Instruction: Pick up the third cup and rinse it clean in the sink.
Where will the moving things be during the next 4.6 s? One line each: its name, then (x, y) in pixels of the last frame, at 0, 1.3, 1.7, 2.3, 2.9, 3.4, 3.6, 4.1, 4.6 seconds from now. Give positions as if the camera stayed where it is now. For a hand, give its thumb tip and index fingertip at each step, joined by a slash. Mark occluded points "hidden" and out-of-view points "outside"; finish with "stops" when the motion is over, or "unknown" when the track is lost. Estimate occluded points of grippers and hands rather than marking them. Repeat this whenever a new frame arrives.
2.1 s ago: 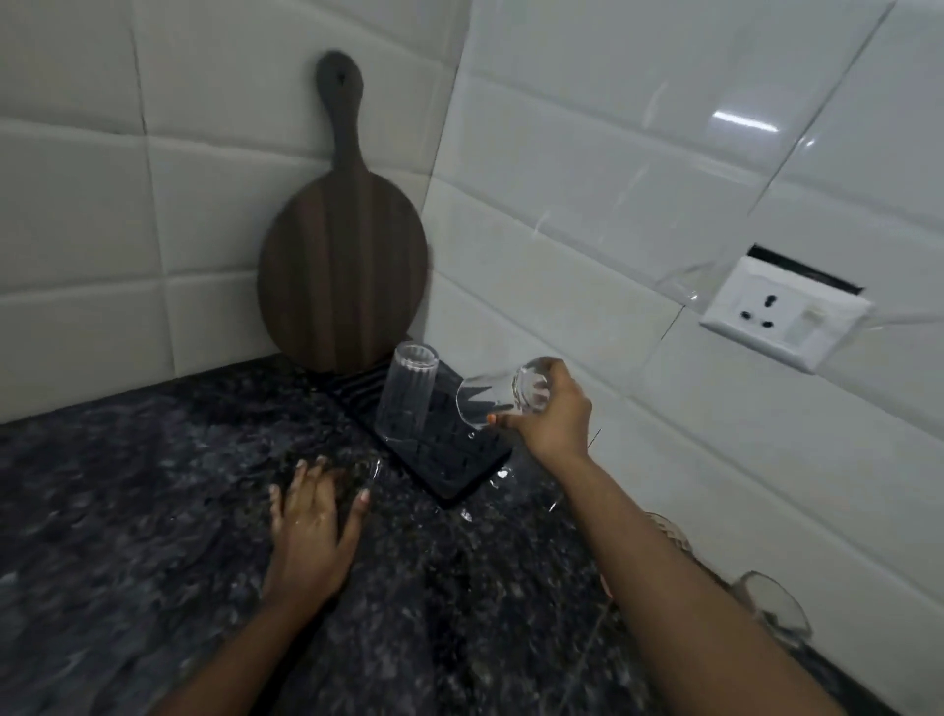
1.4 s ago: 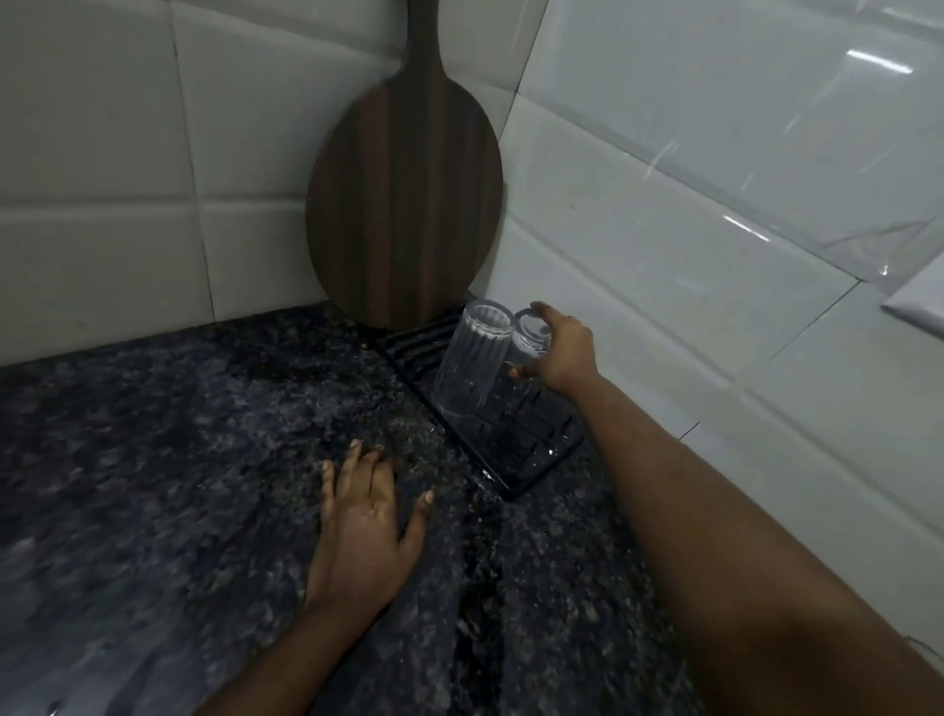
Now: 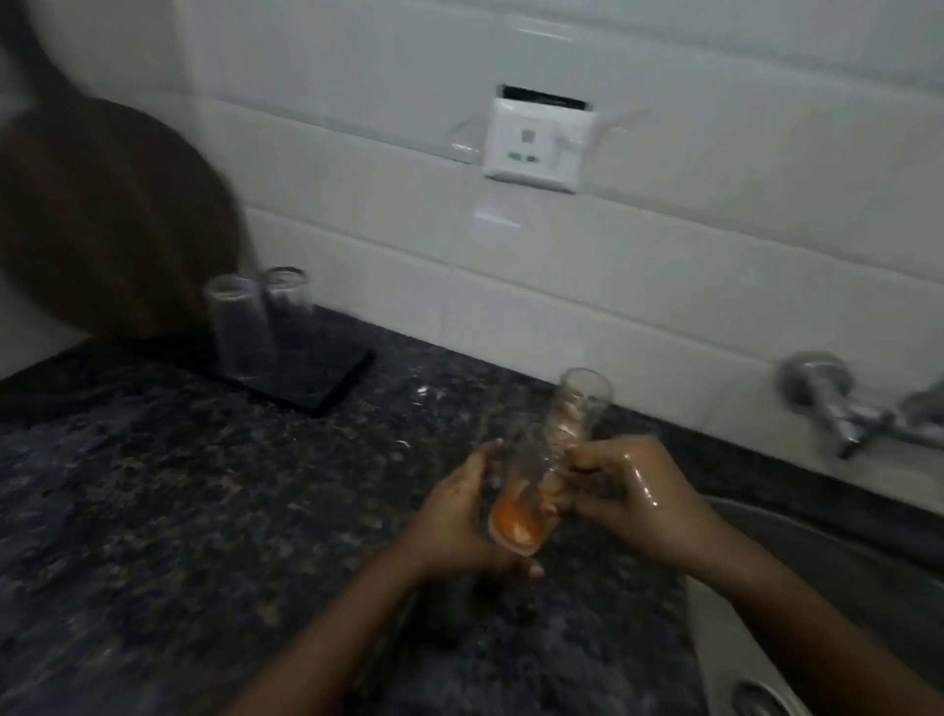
small glass with crosshatch pattern: (528, 495) (797, 670) (851, 618) (915, 635) (861, 560) (865, 556) (855, 554) (840, 555) (849, 549)
left hand: (540, 573)/(513, 446) outside/(812, 687) (913, 700)/(858, 617) (910, 635)/outside (899, 603)/(876, 530) (893, 575)/(897, 528) (895, 578)/(904, 525) (867, 589)/(860, 527) (887, 586)/(882, 517)
right hand: (552, 507)/(546, 495) outside/(932, 622) outside/(935, 673) outside outside/(925, 569) outside/(894, 529) (922, 623)/(873, 585) (922, 619)/(890, 600) (938, 617)/(895, 579)

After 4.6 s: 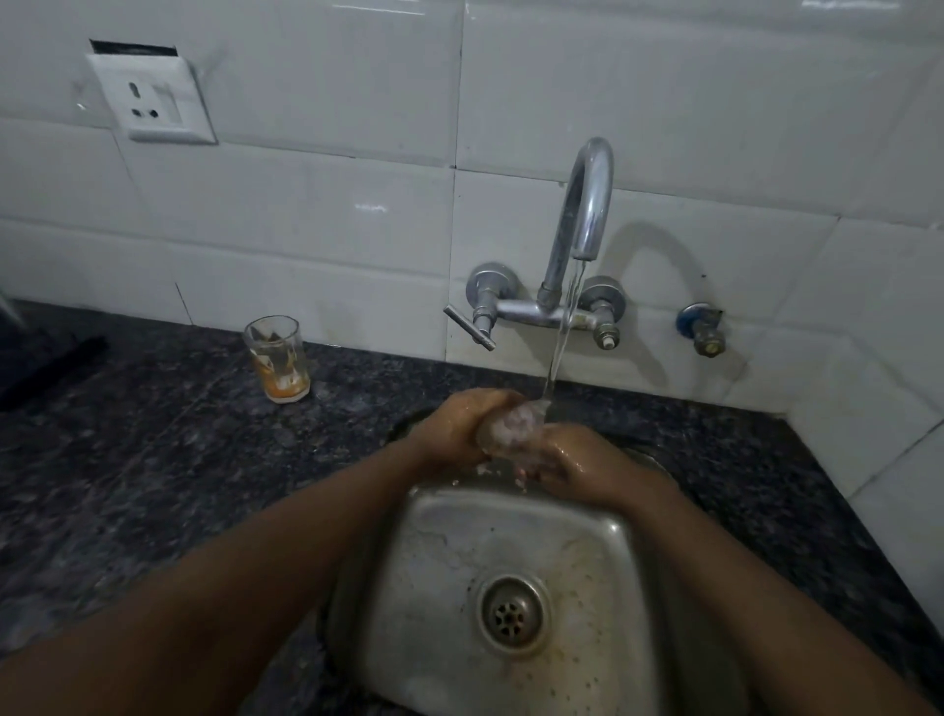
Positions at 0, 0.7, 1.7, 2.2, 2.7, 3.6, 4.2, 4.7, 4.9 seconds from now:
small glass with crosshatch pattern: (515, 431) (521, 421) (442, 446) (516, 472) (530, 420) (537, 413) (447, 470) (467, 484) (493, 464)
left hand: (507, 452)/(510, 394) (529, 473)/(511, 397) (446, 468)/(432, 468) (483, 476)/(522, 505) (456, 364)/(464, 380) (495, 343)/(460, 333) (412, 427)/(389, 452) (414, 456)/(459, 491) (472, 445)/(470, 445)
right hand: (525, 465)/(504, 443) (514, 426)/(519, 425) (505, 451)/(510, 447) (509, 452)/(521, 459) (511, 427)/(552, 425) (525, 417)/(562, 410) (499, 496)/(510, 489) (495, 442)/(480, 475) (536, 409)/(511, 439)

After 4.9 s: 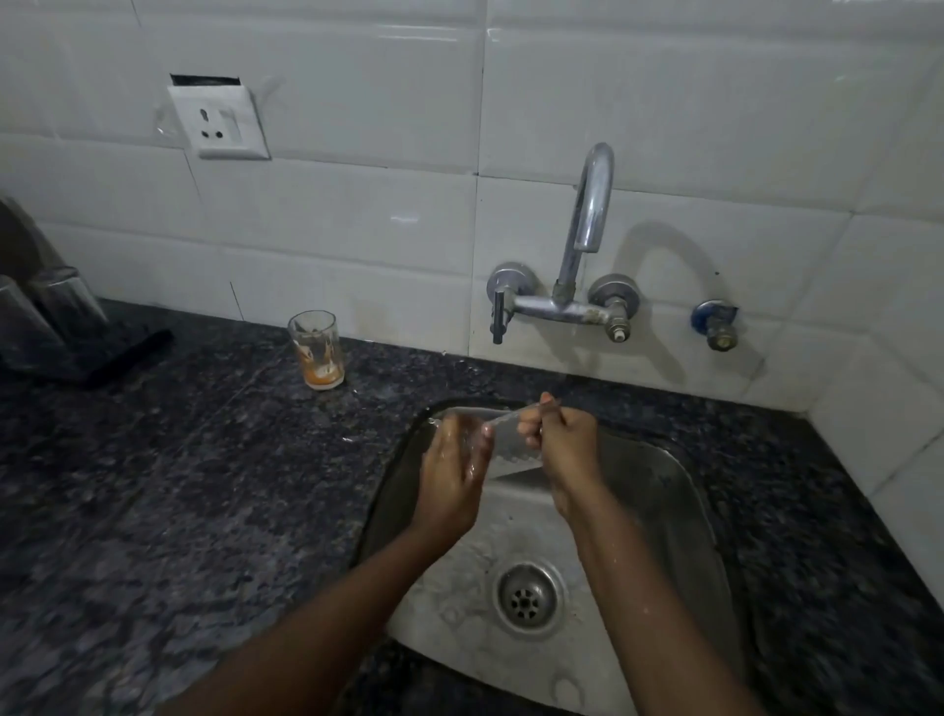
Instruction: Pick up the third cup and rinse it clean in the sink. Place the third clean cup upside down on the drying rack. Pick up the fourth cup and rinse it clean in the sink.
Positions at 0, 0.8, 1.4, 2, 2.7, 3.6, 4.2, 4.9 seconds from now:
small glass with crosshatch pattern: (504, 441) (445, 430) (110, 302) (119, 303) (114, 313) stops
clear faceted drinking glass: (317, 350) (317, 350) (317, 350) (317, 350) (317, 350) (290, 367) (414, 408) (416, 435)
left hand: (484, 422)/(484, 424) (373, 326)/(388, 367) (6, 407)/outside (3, 408)/(2, 409) (0, 405)/(8, 409) (208, 388)/(202, 352) (436, 434)/(411, 390) (434, 462)/(410, 422)
right hand: (545, 392)/(521, 418) (409, 463)/(439, 412) (62, 316)/(121, 275) (98, 315)/(133, 283) (98, 322)/(134, 296) (283, 376)/(298, 371) (492, 347)/(502, 329) (499, 341)/(486, 292)

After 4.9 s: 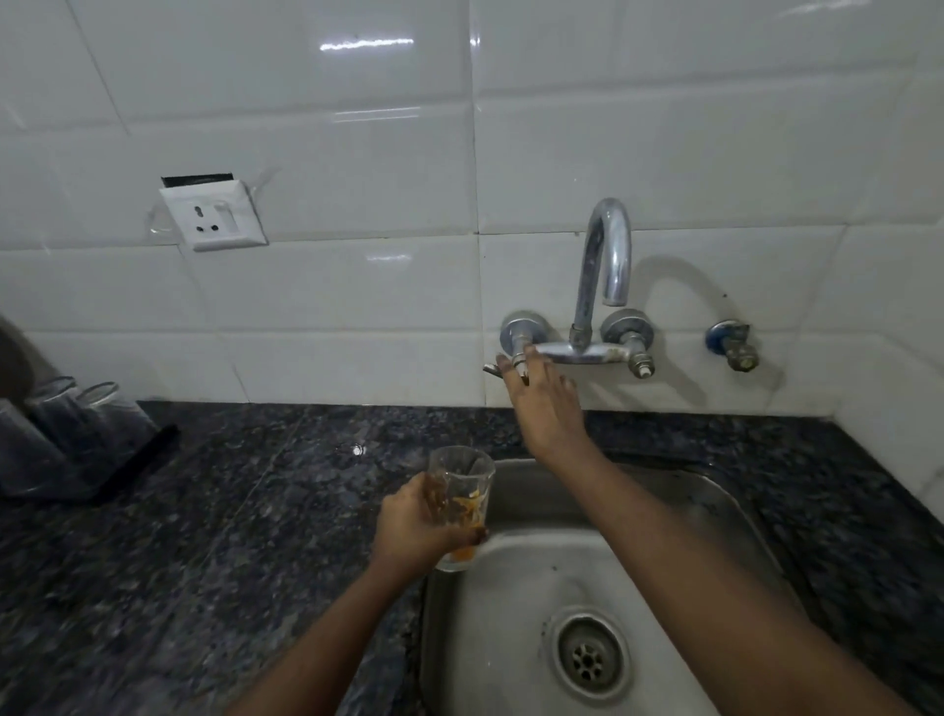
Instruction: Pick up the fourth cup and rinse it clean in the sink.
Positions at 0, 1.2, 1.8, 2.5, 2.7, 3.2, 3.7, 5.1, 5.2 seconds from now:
clear faceted drinking glass: (459, 506) (601, 554) (579, 527) (585, 471) (593, 465) (601, 472) (602, 476) (603, 479) (599, 469)
left hand: (486, 535)/(451, 493) (574, 594)/(588, 535) (538, 479)/(545, 479) (586, 523)/(598, 491) (588, 504)/(607, 476) (582, 492)/(611, 478) (588, 437)/(607, 461) (613, 412)/(602, 456) (608, 407)/(605, 448)
right hand: (527, 394)/(506, 347) (583, 533)/(596, 526) (573, 491)/(558, 506) (586, 491)/(574, 447) (592, 484)/(583, 428) (601, 502)/(594, 448) (608, 522)/(613, 462) (576, 509)/(592, 484) (589, 511)/(623, 454)

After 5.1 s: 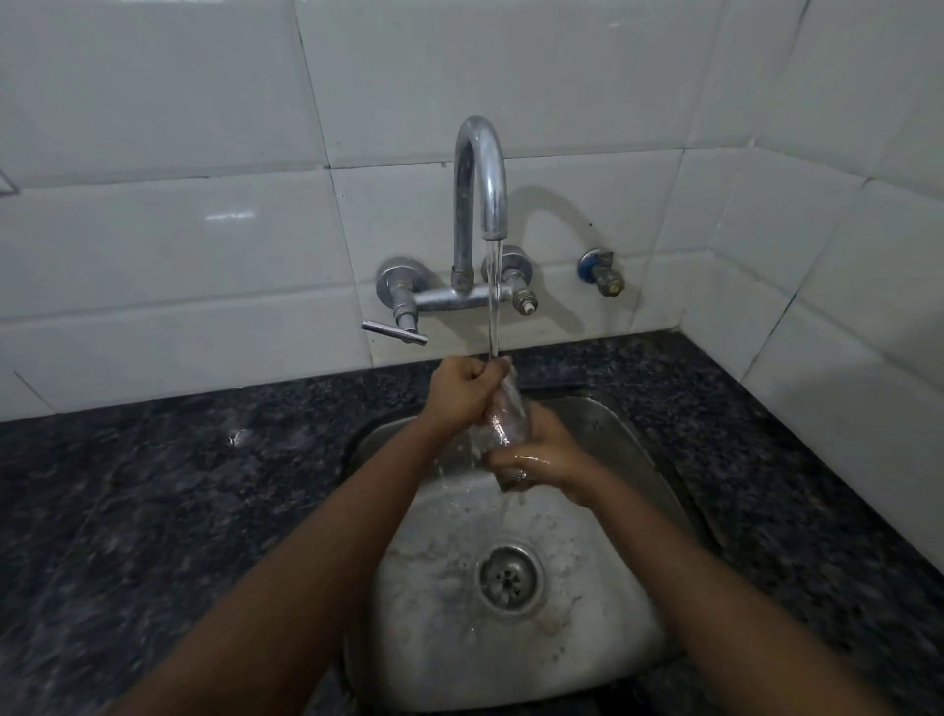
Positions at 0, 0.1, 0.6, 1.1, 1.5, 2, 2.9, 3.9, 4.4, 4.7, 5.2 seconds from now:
clear faceted drinking glass: (503, 421) (498, 412) (498, 404) (500, 392) (494, 392) (509, 386) (483, 436) (485, 415) (483, 413) (492, 405) (482, 418)
left hand: (505, 353)/(500, 399) (500, 349)/(501, 390) (507, 354)/(501, 389) (489, 348)/(509, 376) (465, 406)/(501, 392) (477, 402)/(509, 395) (453, 378)/(441, 402) (436, 405)/(452, 403) (460, 403)/(489, 417) (459, 385)/(498, 401) (462, 382)/(478, 410)
right hand: (482, 456)/(494, 428) (494, 454)/(519, 392) (479, 452)/(506, 403) (490, 433)/(513, 366) (488, 432)/(478, 364) (500, 423)/(494, 359) (517, 428)/(488, 420) (505, 356)/(498, 385) (498, 361)/(486, 378) (513, 346)/(495, 358) (472, 378)/(442, 413)

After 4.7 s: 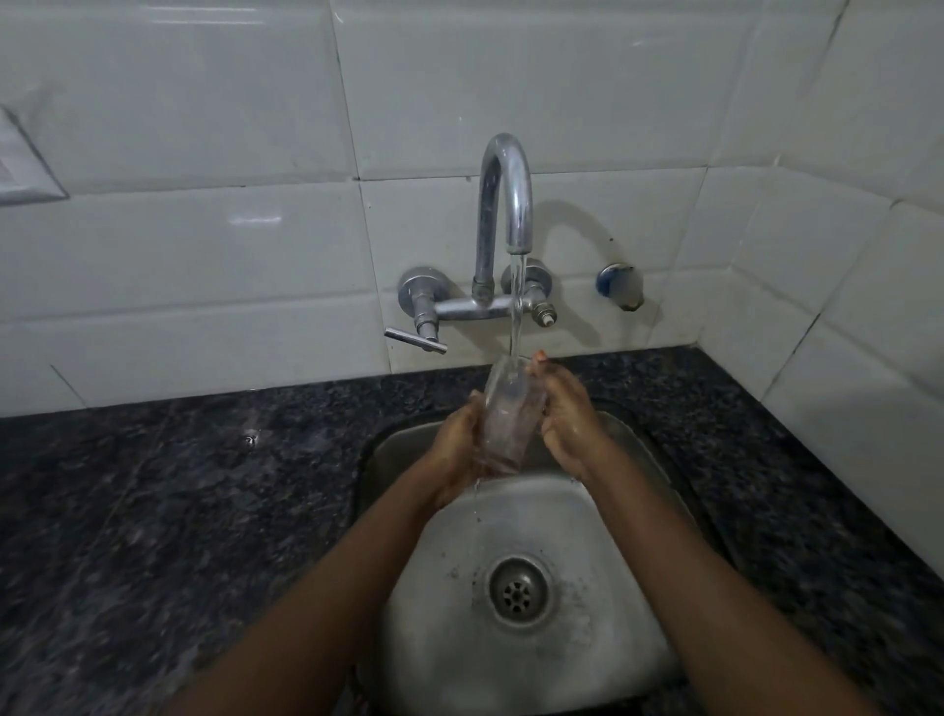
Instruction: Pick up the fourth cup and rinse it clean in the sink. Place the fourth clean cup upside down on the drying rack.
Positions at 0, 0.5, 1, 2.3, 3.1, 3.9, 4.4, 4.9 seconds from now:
clear faceted drinking glass: (509, 415) (499, 428) (504, 441) (511, 403) (479, 486) (460, 518) (389, 481) outside
chrome tap lever handle: (416, 341) (416, 341) (416, 341) (429, 324) (430, 335) stops
left hand: (477, 394)/(515, 411) (480, 391)/(496, 419) (488, 477)/(503, 413) (444, 331)/(424, 321) (463, 442)/(438, 459) (496, 543)/(442, 485) (344, 472)/(305, 417) outside
right hand: (532, 357)/(513, 368) (490, 387)/(459, 421) (503, 386)/(492, 404) (477, 388)/(515, 368) (491, 478)/(482, 473) (523, 579)/(483, 499) (377, 540)/(384, 455) outside

